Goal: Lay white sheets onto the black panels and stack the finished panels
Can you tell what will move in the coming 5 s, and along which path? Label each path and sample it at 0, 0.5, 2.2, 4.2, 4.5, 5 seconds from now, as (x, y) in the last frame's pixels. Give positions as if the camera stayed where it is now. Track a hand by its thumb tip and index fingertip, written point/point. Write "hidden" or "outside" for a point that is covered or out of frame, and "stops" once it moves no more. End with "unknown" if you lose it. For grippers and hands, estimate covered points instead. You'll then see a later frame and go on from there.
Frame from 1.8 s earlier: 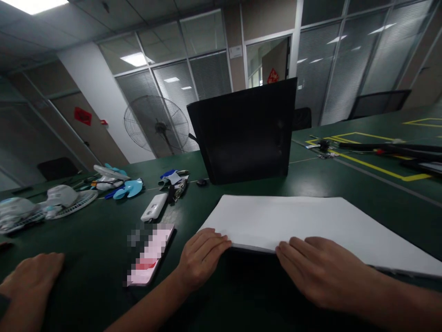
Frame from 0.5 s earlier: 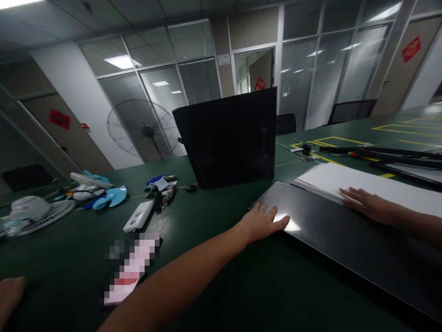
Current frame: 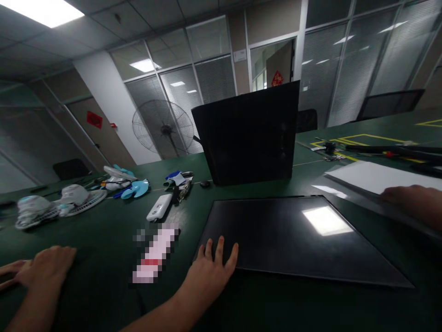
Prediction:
black flat panel: (287, 235) (273, 222) (273, 222) hidden hidden hidden
opaque white sheet: (384, 195) (342, 197) (268, 218) (268, 218) (268, 218) hidden
translucent white sheet: hidden (371, 185) hidden (272, 219) hidden hidden
translucent white sheet: hidden hidden hidden (399, 202) (354, 215) (273, 220)
left hand: (220, 266)/(237, 247) (228, 247)/(227, 224) (221, 240)/(213, 222) (221, 239)/(218, 224) (220, 235)/(217, 224) (221, 239)/(216, 221)

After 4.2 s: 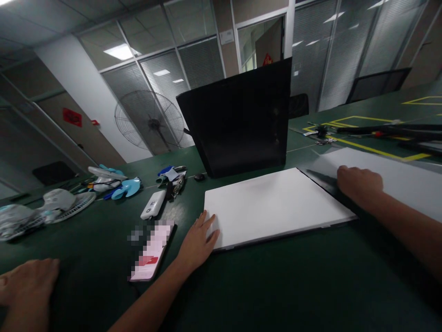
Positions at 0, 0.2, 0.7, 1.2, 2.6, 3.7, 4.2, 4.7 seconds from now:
translucent white sheet: (390, 180) (348, 195) (270, 208) (272, 207) hidden hidden hidden hidden
glossy grey film: (325, 171) (325, 171) (325, 171) hidden (270, 204) (262, 206) stops
left hand: (218, 231)/(214, 216) (216, 227)/(213, 216) (218, 231)/(213, 214) (217, 230)/(213, 217) (216, 232)/(214, 216) (218, 232)/(213, 215) (228, 252)/(227, 222) (215, 235)/(219, 236)
right hand: (334, 172)/(335, 178) (297, 196)/(299, 197) (283, 205)/(272, 190) unknown

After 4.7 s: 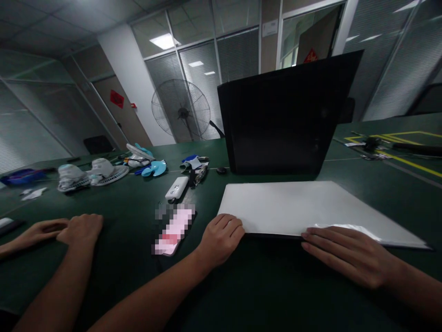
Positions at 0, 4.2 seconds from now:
glossy grey film: (304, 210) (350, 213)
left hand: (240, 231)/(243, 232) (245, 246)/(246, 227)
right hand: (330, 255)/(304, 247) (387, 239)/(359, 228)

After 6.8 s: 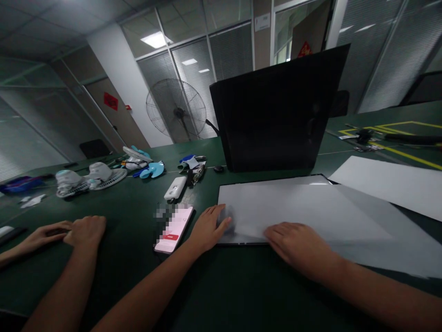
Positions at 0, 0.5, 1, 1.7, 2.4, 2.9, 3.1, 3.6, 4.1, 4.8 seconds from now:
opaque white sheet: hidden hidden hidden (402, 185) (427, 193) (375, 201) (342, 206) (309, 206) (292, 209) (297, 208)
translucent white sheet: (390, 183) (390, 183) (400, 189) (300, 212) (288, 209) (288, 209) (288, 209) hidden hidden hidden
translucent white sheet: (318, 217) (288, 207) (288, 207) hidden hidden hidden hidden hidden hidden hidden
left hand: (231, 219)/(226, 207) (225, 223)/(229, 211) (226, 219)/(232, 209) (232, 221)/(230, 206) (227, 220)/(228, 208) (227, 220)/(229, 208) (227, 220)/(229, 208) (232, 221)/(230, 207) (226, 222)/(233, 211) (234, 228)/(230, 210)
right hand: (274, 241)/(266, 236) (329, 186)/(334, 172) (369, 185)/(377, 190) (275, 273)/(256, 236) (358, 185)/(370, 192) unknown

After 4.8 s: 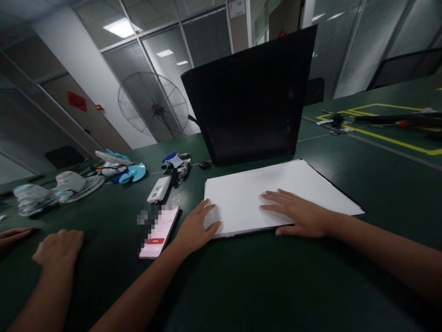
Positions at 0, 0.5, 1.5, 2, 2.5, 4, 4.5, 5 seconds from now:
black flat panel: hidden hidden (285, 216) (349, 196) (388, 184) (394, 132) (336, 168) (268, 212)
opaque white sheet: (273, 196) (273, 194) (275, 192) (357, 179) (427, 168) hidden (423, 167) (423, 167)
left hand: (219, 223)/(215, 206) (220, 226)/(218, 209) (216, 223)/(220, 220) (215, 221)/(217, 201) (218, 222)/(217, 202) (217, 223)/(216, 205) (210, 212)/(211, 202) (218, 220)/(213, 203)
right hand: (280, 236)/(261, 209) (285, 232)/(273, 228) (283, 219)/(272, 218) unknown

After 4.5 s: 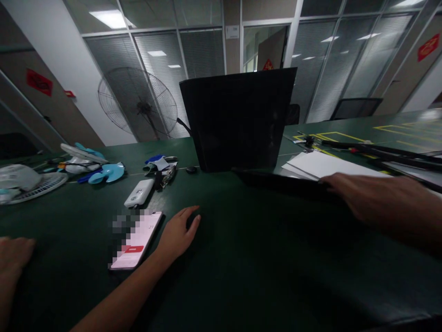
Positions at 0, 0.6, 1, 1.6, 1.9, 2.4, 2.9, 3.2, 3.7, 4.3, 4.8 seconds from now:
black flat panel: (309, 180) (255, 216) (251, 211) (251, 211) (251, 211) hidden hidden hidden hidden hidden hidden
opaque white sheet: (342, 169) (342, 169) (342, 169) (368, 196) (293, 201) (255, 204) stops
translucent white sheet: hidden hidden hidden hidden (352, 182) (352, 182) (367, 188) (303, 203) (250, 202) (250, 202) hidden
translucent white sheet: hidden hidden hidden hidden hidden hidden hidden (358, 182) (358, 182) (368, 195) (272, 206)
left hand: (198, 217)/(199, 207) (205, 225)/(201, 208) (213, 255)/(209, 213) (211, 249)/(210, 213) (210, 240)/(199, 200) (200, 218)/(200, 211) (207, 226)/(201, 209) (201, 216)/(197, 205) (201, 221)/(201, 210) (195, 221)/(199, 210) (200, 216)/(193, 206)

